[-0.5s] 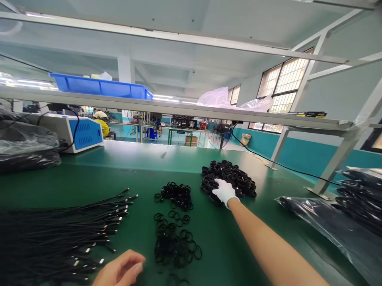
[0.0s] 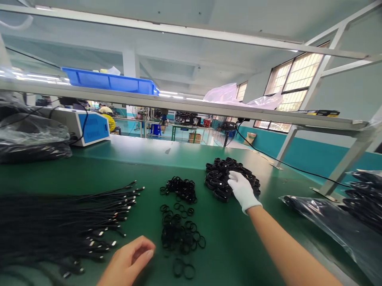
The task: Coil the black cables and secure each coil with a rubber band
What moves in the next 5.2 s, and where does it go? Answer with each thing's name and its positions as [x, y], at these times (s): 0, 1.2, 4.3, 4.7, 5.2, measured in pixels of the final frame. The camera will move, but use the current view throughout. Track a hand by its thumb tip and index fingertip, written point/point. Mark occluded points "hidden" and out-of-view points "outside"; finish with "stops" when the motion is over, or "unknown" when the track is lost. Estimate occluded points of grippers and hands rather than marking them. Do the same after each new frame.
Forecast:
black cable: hidden outside [182, 251] outside [170, 269]
left hand: [153, 247]/[154, 254] outside unknown
right hand: [227, 177]/[229, 171] outside [178, 245]/[165, 237] outside/[145, 285] [161, 269]/[149, 263]

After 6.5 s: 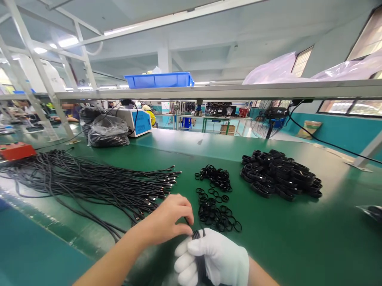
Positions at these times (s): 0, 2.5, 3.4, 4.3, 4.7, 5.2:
black cable: [199, 256] [201, 257] [203, 237] [198, 243] [197, 246] [212, 213]
left hand: [190, 228]/[191, 228] [190, 243]/[207, 247] [199, 228]/[198, 225] [186, 235]/[197, 229] [201, 210]/[200, 212] [199, 214]/[193, 224]
right hand: [191, 246]/[179, 255] [216, 248]/[198, 229] [193, 253]/[188, 252] [189, 271]/[188, 261] [189, 285]/[183, 259] [202, 221]/[202, 209]

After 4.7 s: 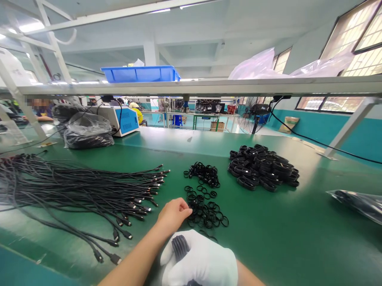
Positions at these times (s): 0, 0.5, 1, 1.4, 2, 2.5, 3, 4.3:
black cable: [181, 249] [198, 213] [188, 220] [190, 226] [192, 224] [192, 237] [196, 225] [181, 224]
black rubber band: [192, 212] [185, 217] [180, 225] [181, 228] [181, 227] [186, 254] hidden hidden
left hand: [189, 210]/[188, 211] [185, 215]/[178, 226] [173, 232]/[173, 237] [172, 241]/[186, 216] [176, 220]/[179, 229] [179, 241]/[184, 259] [187, 221]/[184, 215] [184, 226]/[178, 231]
right hand: outside/[167, 265] [188, 222]/[188, 209] [189, 229]/[186, 220] [178, 248]/[176, 215] [184, 245]/[177, 224] [192, 263]/[183, 226] [194, 246]/[181, 216] [173, 246]/[173, 227]

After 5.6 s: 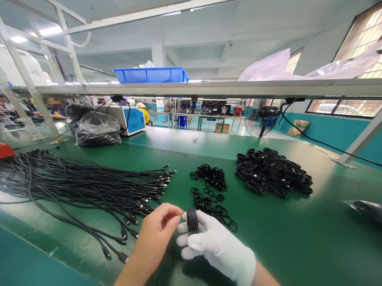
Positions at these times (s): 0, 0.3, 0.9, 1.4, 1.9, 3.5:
black cable: [193, 223] [192, 224] [187, 231] [188, 222] [193, 221] hidden
left hand: [181, 217]/[186, 216] [185, 230]/[187, 237] [184, 220]/[191, 211] [177, 204]/[185, 202] [180, 215]/[184, 203] [182, 223]/[187, 228]
right hand: [187, 244]/[181, 221] [190, 244]/[183, 224] [190, 234]/[181, 237] [187, 235]/[180, 220] [190, 234]/[191, 207] [246, 174]/[245, 168]

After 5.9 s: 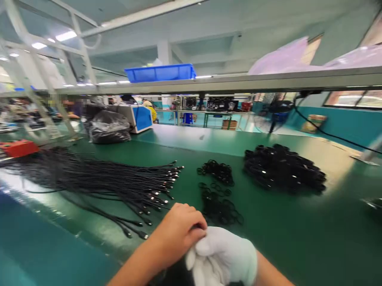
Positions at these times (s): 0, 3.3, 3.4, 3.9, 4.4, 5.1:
black cable: hidden [226, 216] [220, 236] [224, 215] [214, 254] [213, 219]
right hand: [198, 246]/[189, 266] [225, 208]/[210, 202] [221, 229]/[200, 225] [233, 200]/[218, 195] [211, 250]/[189, 250] [212, 202]/[203, 196]

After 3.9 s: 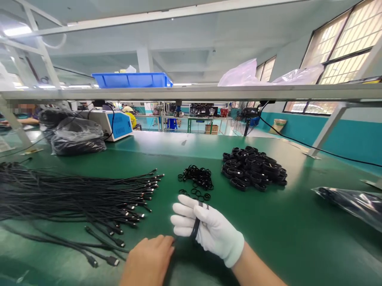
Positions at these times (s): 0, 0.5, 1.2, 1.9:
black cable: [196, 225] [184, 272] [187, 231] [178, 266]
left hand: [164, 244]/[170, 249] [171, 253]/[170, 251] [170, 249]/[175, 257] [168, 232]/[168, 231]
right hand: [200, 210]/[189, 205] [179, 269]/[158, 274] [185, 213]/[178, 207] [168, 257]/[157, 270]

